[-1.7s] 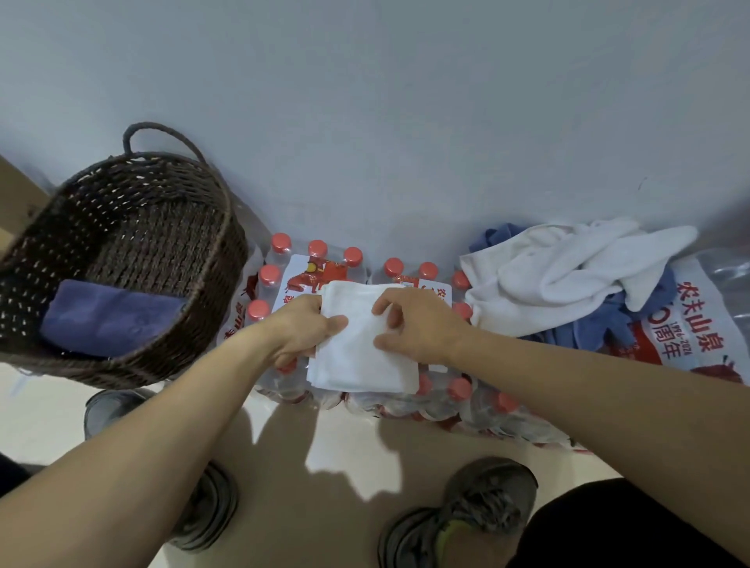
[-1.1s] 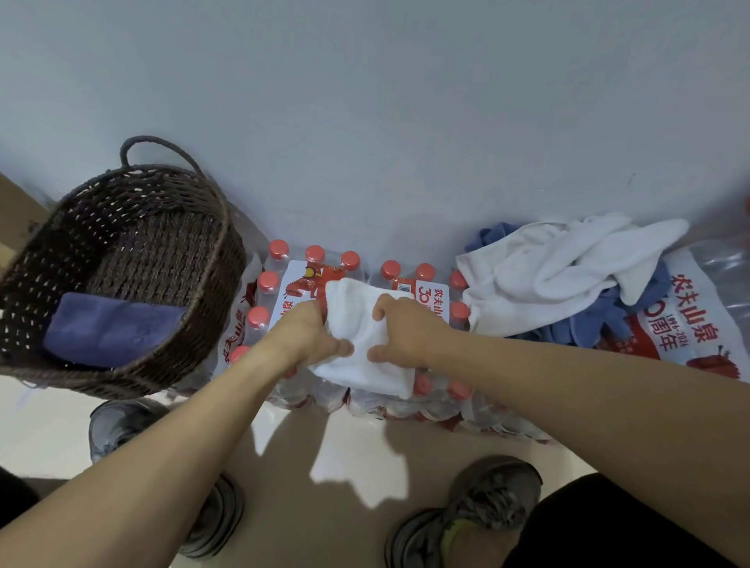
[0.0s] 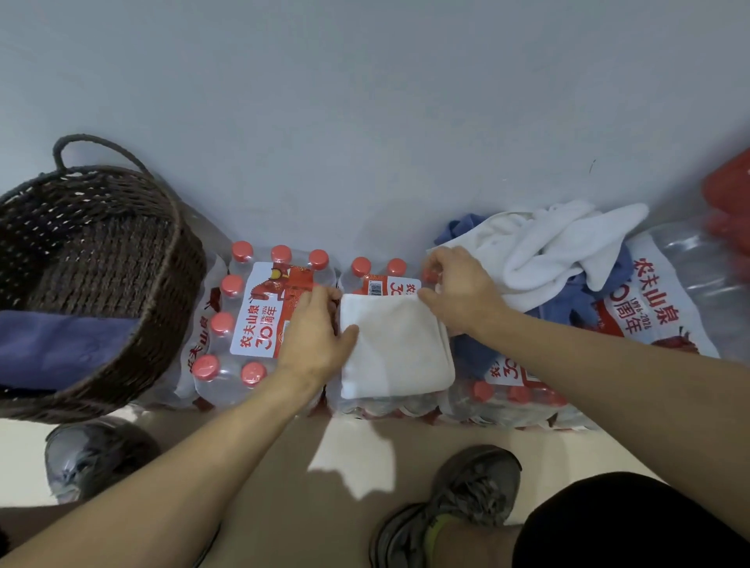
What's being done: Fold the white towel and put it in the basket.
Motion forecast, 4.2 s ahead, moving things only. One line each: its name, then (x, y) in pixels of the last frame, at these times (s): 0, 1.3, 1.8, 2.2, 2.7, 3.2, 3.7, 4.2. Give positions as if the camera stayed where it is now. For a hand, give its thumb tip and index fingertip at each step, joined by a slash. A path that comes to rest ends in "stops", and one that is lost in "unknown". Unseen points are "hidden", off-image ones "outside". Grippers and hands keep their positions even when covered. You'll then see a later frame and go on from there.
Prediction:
folded white towel: (395, 345) (388, 343) (390, 342) (386, 338) (402, 327) (246, 282) (108, 246) (138, 294)
left hand: (354, 326)/(341, 303) (367, 318)/(349, 322) (369, 309)/(343, 313) (370, 312)/(350, 328) (406, 313)/(415, 284) (173, 253)/(207, 242) (18, 236)/(37, 217) (53, 267)/(70, 256)
right hand: (421, 286)/(425, 273) (414, 324)/(420, 340) (413, 327)/(422, 333) (415, 333)/(434, 340) (390, 348)/(379, 279) (230, 304)/(262, 301) (62, 231)/(93, 225) (96, 283)/(136, 281)

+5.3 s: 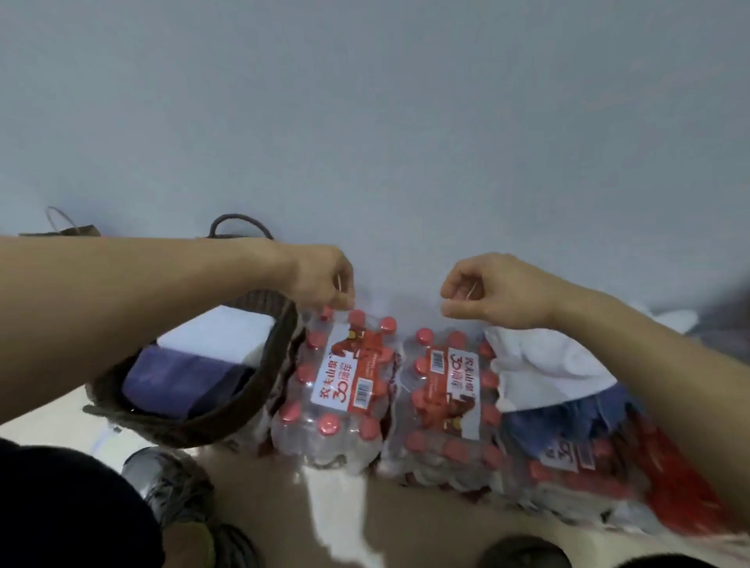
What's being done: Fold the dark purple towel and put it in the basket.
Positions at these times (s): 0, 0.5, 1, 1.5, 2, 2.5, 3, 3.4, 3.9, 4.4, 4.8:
dark purple towel: hidden hidden hidden hidden (582, 357) (563, 373) (668, 305) outside (628, 351) (550, 306) (516, 294)
crumpled white towel: (557, 363) (614, 348) (573, 400) (536, 419) (505, 377) (483, 407) (578, 388) (616, 395) (562, 432) stops
blue towel: (568, 419) (568, 419) (568, 419) (555, 354) (555, 378) (544, 384) (632, 400) (638, 310) (667, 407) stops
left hand: (354, 304)/(346, 304) (588, 379)/(576, 322) (583, 393)/(573, 340) (543, 410)/(550, 341) (521, 356)/(515, 324) (545, 391)/(510, 330) (603, 337)/(581, 324) (660, 351)/(601, 316) (633, 326)/(605, 294) (555, 285)/(552, 254) (473, 274)/(464, 217)
right hand: (441, 312)/(446, 301) (600, 366)/(631, 333) (594, 437)/(602, 437) (560, 398)/(560, 372) (602, 352)/(598, 336) (560, 355)/(577, 351) (734, 268)/(726, 270) outside (620, 308)/(620, 300) (638, 343)/(643, 336) (569, 258)/(568, 265)

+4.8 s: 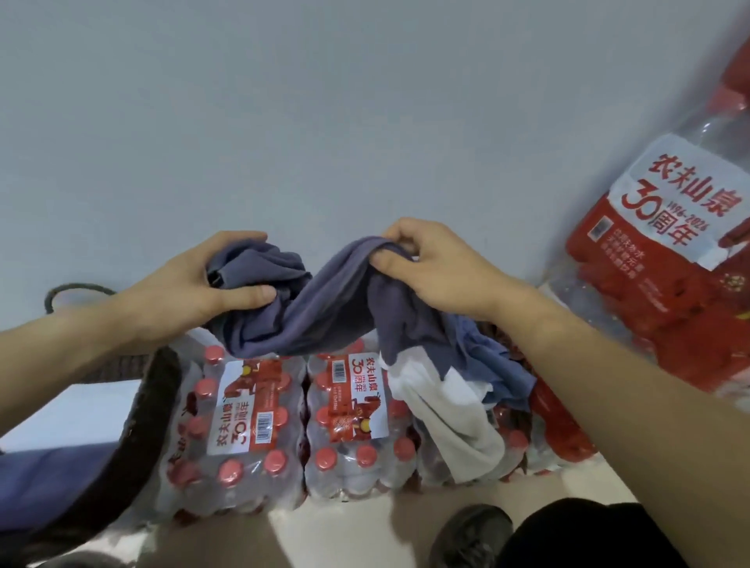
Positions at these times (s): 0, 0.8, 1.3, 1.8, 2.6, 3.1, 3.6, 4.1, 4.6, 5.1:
dark purple towel: (334, 299) (312, 384) (326, 391) (321, 411) (275, 362) (263, 383) (246, 411) (257, 400) (259, 362) (261, 348)
crumpled white towel: (445, 412) (454, 392) (482, 392) (453, 400) stops
blue towel: (492, 363) (433, 321) (451, 325) (479, 328) stops
left hand: (276, 293)/(274, 237) (323, 352)/(303, 360) (345, 363)/(332, 365) (304, 342)/(321, 306) (214, 255)/(213, 302) (210, 285)/(198, 322) (166, 363)/(169, 350) (218, 375)/(222, 340) (244, 250)/(249, 280) (207, 250)/(213, 261)
right hand: (373, 252)/(379, 258) (468, 334)/(459, 313) (456, 376)/(456, 331) (333, 378)/(329, 360) (339, 272)/(350, 294) (345, 298)/(355, 313) (351, 420)/(355, 415) (312, 293)/(310, 299) (289, 343)/(292, 328) (310, 310)/(314, 326)

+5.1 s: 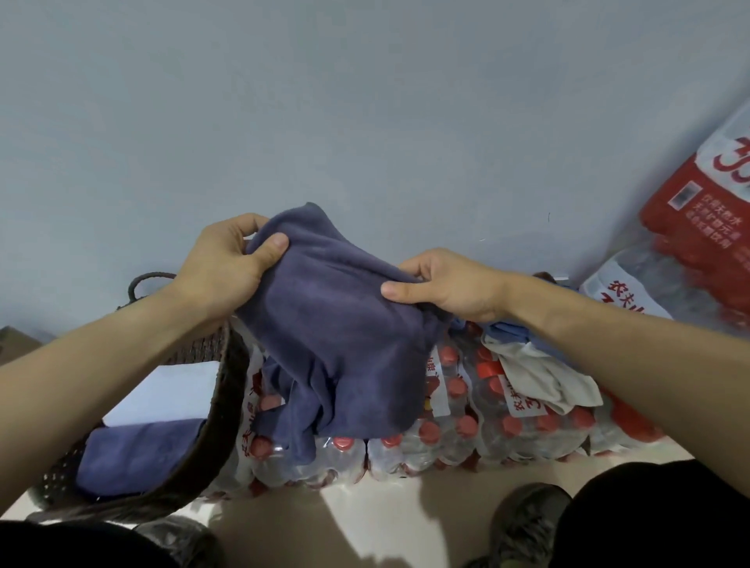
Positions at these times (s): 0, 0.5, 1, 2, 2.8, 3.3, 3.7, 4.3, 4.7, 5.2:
dark purple towel: (340, 328) (365, 341) (327, 336) (308, 439) (373, 425) (367, 407) (363, 396) (366, 394) (367, 399) (368, 406)
left hand: (285, 235)/(290, 245) (330, 277)/(295, 257) (332, 270)/(341, 282) (277, 365)/(266, 360) (318, 337)/(308, 357) (325, 347)/(303, 345) (305, 324)/(292, 331) (293, 308)/(290, 331) (300, 364)/(286, 377) (323, 418)/(311, 431)
right hand: (385, 290)/(390, 306) (402, 285)/(403, 297) (367, 278)/(377, 249) (312, 456)/(331, 443) (415, 404)/(432, 402) (412, 336)/(418, 328) (434, 315)/(426, 306) (414, 336)/(420, 327) (385, 369)/(398, 342) (386, 371)/(401, 344)

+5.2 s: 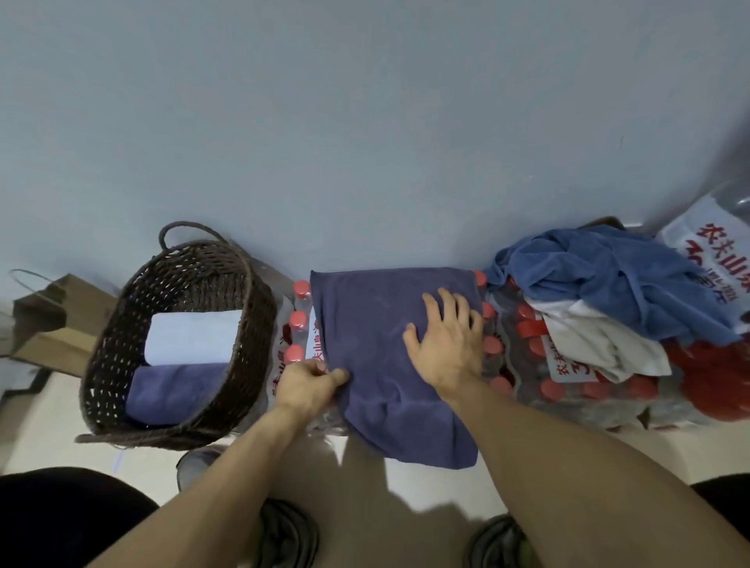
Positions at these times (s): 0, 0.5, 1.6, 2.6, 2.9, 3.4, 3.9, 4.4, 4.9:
dark purple towel: (393, 361) (382, 367) (375, 348) (382, 357) (384, 356) (384, 358) (375, 383) (377, 364) (376, 360)
left hand: (346, 370)/(333, 381) (293, 372)/(283, 372) (435, 344)/(439, 308) (462, 402)/(465, 363) (460, 402)/(465, 363) (466, 404)/(466, 366) (451, 379)/(413, 356) (435, 327)/(406, 337) (455, 299)/(427, 299)
right hand: (413, 326)/(432, 298) (413, 326)/(430, 299) (445, 355)/(459, 369) (450, 460)/(466, 438) (448, 453)/(460, 449) (441, 426)/(451, 429) (432, 321)/(426, 329) (440, 357)/(449, 356) (423, 297)/(432, 296)

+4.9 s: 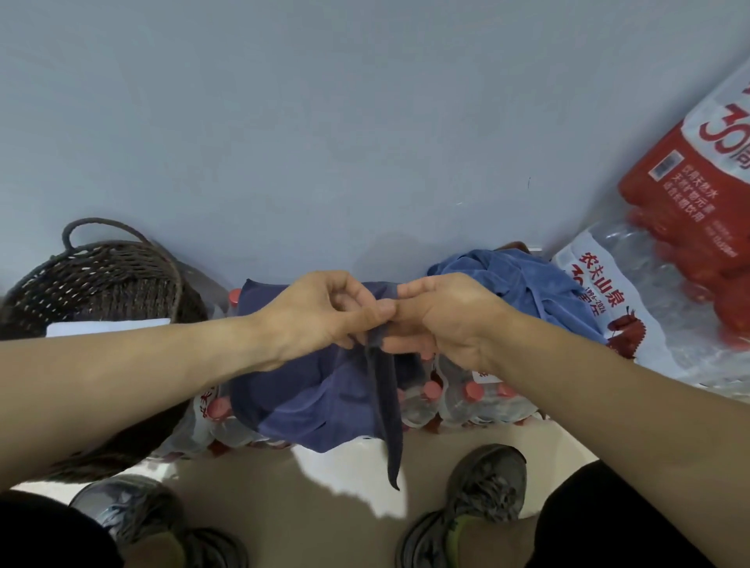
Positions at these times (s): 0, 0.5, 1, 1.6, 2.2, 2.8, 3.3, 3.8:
dark purple towel: (326, 369) (326, 371) (326, 365) (314, 359) (332, 363) (330, 355) (335, 359) (328, 346)
left hand: (402, 310)/(373, 310) (376, 290)/(372, 307) (376, 268)/(355, 304) (251, 410)/(246, 408) (235, 307)/(242, 317) (246, 284)/(252, 283) (254, 290)/(243, 285) (243, 280)/(240, 279)
right hand: (371, 308)/(380, 307) (368, 270)/(376, 275) (374, 303)/(361, 293) (430, 305)/(425, 321) (441, 322)/(437, 331) (415, 283)/(405, 288) (387, 283)/(395, 282) (397, 276)/(404, 269)

